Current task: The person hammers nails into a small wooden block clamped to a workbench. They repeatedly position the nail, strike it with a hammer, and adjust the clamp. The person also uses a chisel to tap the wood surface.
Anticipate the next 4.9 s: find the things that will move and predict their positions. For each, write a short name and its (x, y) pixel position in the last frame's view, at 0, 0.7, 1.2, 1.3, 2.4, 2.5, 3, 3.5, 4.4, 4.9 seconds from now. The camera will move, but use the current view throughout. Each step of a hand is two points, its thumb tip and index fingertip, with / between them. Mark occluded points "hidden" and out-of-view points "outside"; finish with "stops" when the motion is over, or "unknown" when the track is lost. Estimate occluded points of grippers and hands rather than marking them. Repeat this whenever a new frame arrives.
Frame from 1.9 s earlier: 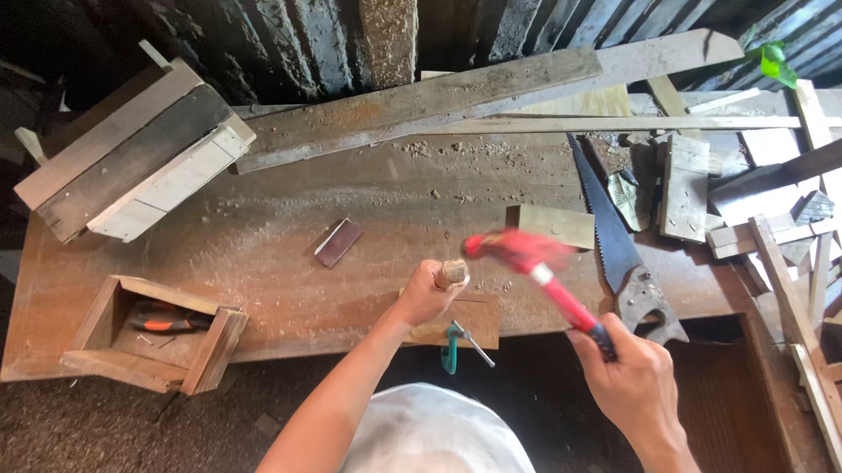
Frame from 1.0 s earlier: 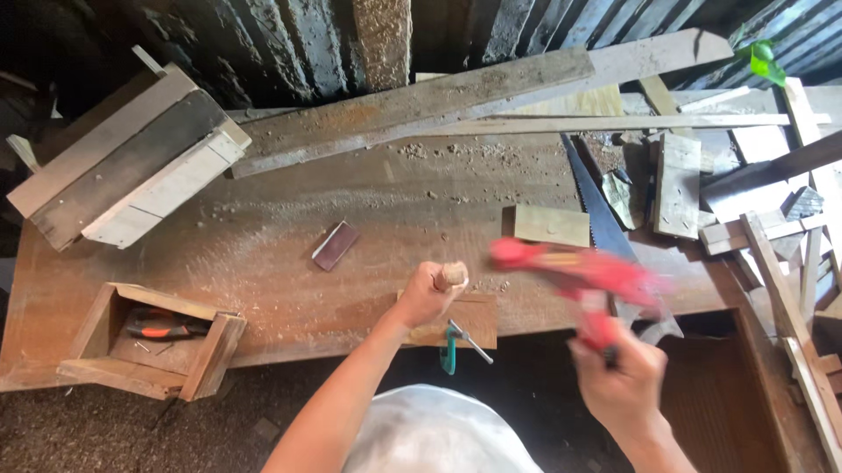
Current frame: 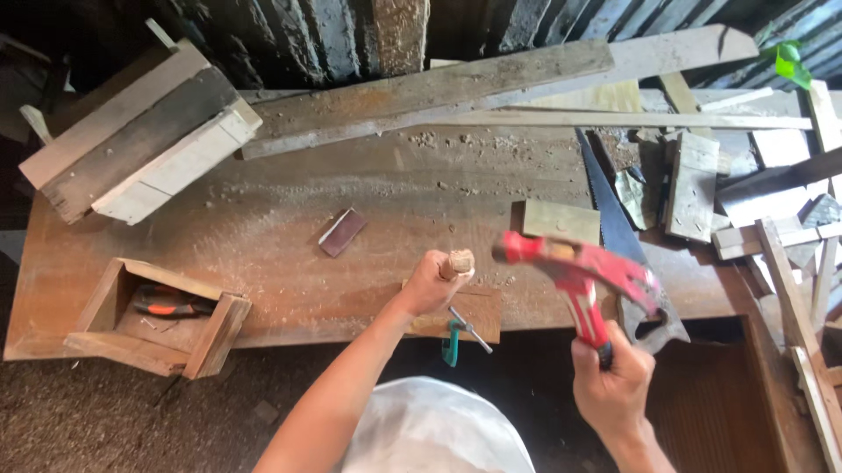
red claw hammer: (581, 292) (557, 280) (575, 280) (588, 279) (587, 269) (585, 266) (560, 230) (527, 207) (550, 247) (643, 211)
wood-handled chisel: (454, 268) (454, 264) (453, 265) (454, 261) (464, 265) (467, 263) (463, 264) (467, 275) (482, 290) (476, 286)
left hand: (473, 274)/(460, 282) (474, 271)/(462, 281) (475, 271)/(461, 281) (474, 271)/(461, 280) (490, 268)/(474, 282) (491, 265)/(477, 273) (495, 253)/(472, 264) (490, 255)/(472, 274) (500, 272)/(490, 269) (490, 261)/(478, 288)
right hand: (576, 332)/(580, 335) (591, 340)/(618, 345) (597, 337)/(618, 340) (605, 333)/(624, 330) (608, 321)/(618, 327) (606, 316)/(615, 322) (577, 279)/(585, 290) (558, 250)/(559, 247) (612, 260)/(618, 245) (653, 235)/(639, 212)

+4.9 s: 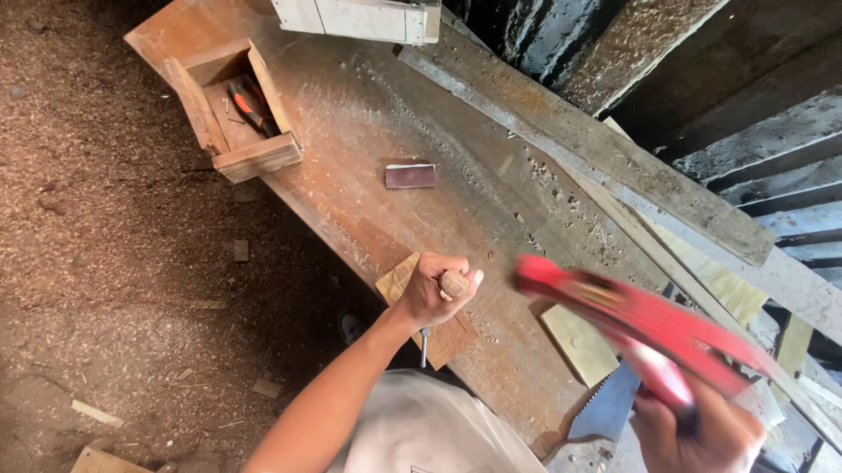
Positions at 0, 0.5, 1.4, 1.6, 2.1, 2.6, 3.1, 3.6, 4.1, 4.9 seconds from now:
red claw hammer: (642, 352) (530, 328) (653, 330) (631, 320) (594, 293) (586, 291) (650, 336) (537, 313) (555, 271) (497, 328)
wood-handled chisel: (450, 285) (451, 281) (443, 289) (434, 292) (400, 266) (435, 293) (436, 297) (444, 299) (431, 306) (372, 226)
left hand: (479, 277)/(450, 288) (485, 275)/(453, 287) (471, 281)/(440, 293) (464, 280)/(434, 294) (435, 257)/(415, 276) (465, 280)/(443, 297) (464, 283)/(438, 297) (469, 297)/(459, 292) (461, 291)/(433, 304) (321, 204)/(338, 209)
right hand: (630, 379)/(637, 350) (583, 382)/(608, 373) (660, 367)/(679, 343) (640, 360)/(652, 343) (608, 344)/(619, 338) (603, 342)/(614, 336) (609, 346)/(618, 344) (576, 362)/(602, 351) (565, 320)/(570, 321) (502, 367)/(524, 372)

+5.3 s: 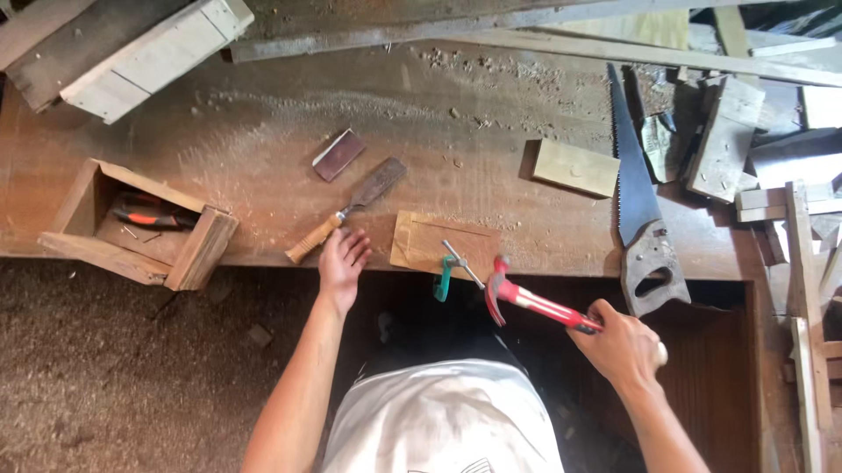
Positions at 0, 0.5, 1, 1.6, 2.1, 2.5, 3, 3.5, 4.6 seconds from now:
red claw hammer: (546, 307) (536, 330) (534, 318) (535, 307) (575, 297) (527, 184) (491, 184) (470, 198) (463, 176)
left hand: (335, 228)/(348, 226) (385, 245)/(378, 233) (412, 256)/(406, 209) (422, 279)/(417, 209) (425, 280)/(397, 208) (425, 279)/(388, 240) (448, 284)/(402, 257) stops
right hand: (569, 327)/(593, 319) (568, 328)/(570, 321) (578, 325)/(575, 317) (574, 314)/(570, 301) (586, 319)/(597, 305) (556, 195)/(559, 214) (514, 188)/(519, 195) (499, 192)/(503, 200) (491, 185)/(503, 195)

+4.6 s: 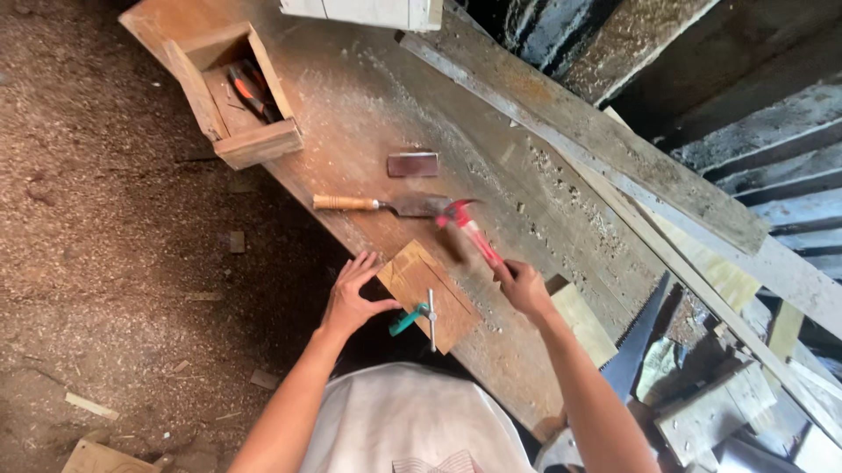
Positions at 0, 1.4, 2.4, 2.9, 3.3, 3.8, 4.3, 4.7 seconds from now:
red claw hammer: (480, 243) (429, 410) (447, 402) (483, 388) (528, 310) (485, 285) (511, 269) (480, 284)
left hand: (398, 304)/(381, 263) (399, 258)/(408, 234) (398, 251)/(407, 240) (396, 250)/(406, 240) (379, 263)/(384, 240) (373, 335)/(370, 327) stops
right hand: (495, 268)/(499, 285) (454, 420)/(462, 422) (473, 422)/(474, 408) (478, 414)/(489, 404) (535, 334)/(525, 344) (502, 300)/(504, 313) (520, 279)/(516, 309) (494, 296)/(492, 307)

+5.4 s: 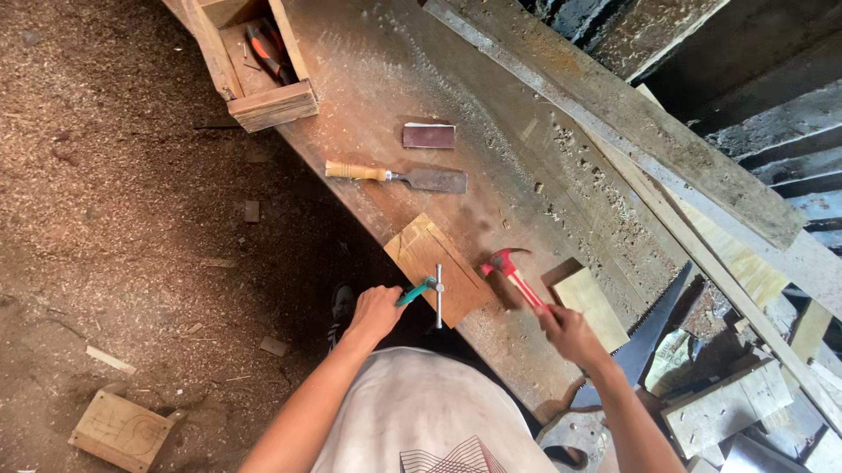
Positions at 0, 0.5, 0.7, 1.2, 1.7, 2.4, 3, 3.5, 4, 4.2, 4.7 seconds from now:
red claw hammer: (526, 292) (523, 273) (510, 270) (489, 245) (484, 235) (509, 186) (522, 202) (513, 207) (494, 209) (496, 221) (493, 226)
wood-handled chisel: (395, 176) (395, 176) (395, 176) (395, 176) (396, 192) (409, 221) (413, 227) (407, 224) (367, 190) (366, 193) (376, 184)
left hand: (407, 302)/(397, 303) (407, 300)/(396, 305) (406, 301)/(395, 305) (335, 223)/(318, 204) (330, 185)/(318, 169) (349, 202)/(340, 191) (346, 193)/(347, 187) (341, 182)/(342, 178) (303, 125)/(309, 138) (296, 124)/(301, 139) (320, 103)/(329, 120)
right hand: (541, 306)/(544, 322) (532, 289)/(536, 307) (522, 285)/(528, 304) (482, 262)/(484, 279) (474, 256)/(479, 271) (493, 206)/(494, 214) (497, 232)/(504, 228) (488, 238)/(497, 231) (482, 225)/(484, 231) (486, 236)/(487, 244) (482, 244)/(485, 252)

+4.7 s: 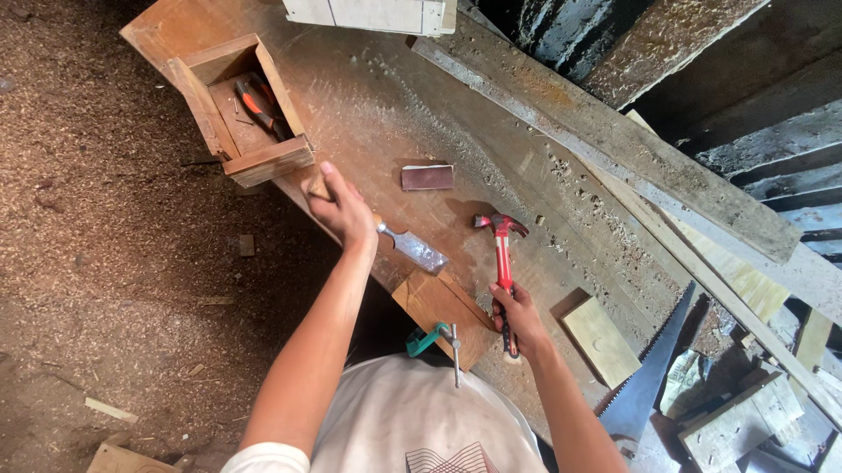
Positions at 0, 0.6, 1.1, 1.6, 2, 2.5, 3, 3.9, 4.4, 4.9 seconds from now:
red claw hammer: (503, 267) (502, 266) (503, 266) (503, 266) (504, 266) (504, 266) (501, 263) (475, 121) (403, 61) (395, 51)
wood-handled chisel: (379, 226) (390, 218) (382, 222) (390, 219) (382, 218) (394, 221) (397, 218) (409, 221) stops
left hand: (324, 166)/(334, 179) (350, 143)/(353, 157) (333, 149)/(337, 161) (350, 144)/(349, 152) (333, 148)/(339, 161) (355, 149)/(356, 158) (366, 152)/(353, 156) (359, 148)/(348, 155) (368, 148)/(360, 154) (371, 153)/(360, 154)
right hand: (493, 286)/(495, 293) (491, 288)/(493, 292) (492, 288)/(495, 292) (492, 287)/(494, 293) (493, 288)/(495, 294) (493, 288)/(495, 294) (491, 287)/(494, 293) (487, 140)/(502, 136) (423, 70)/(440, 62) (419, 50)/(439, 47)

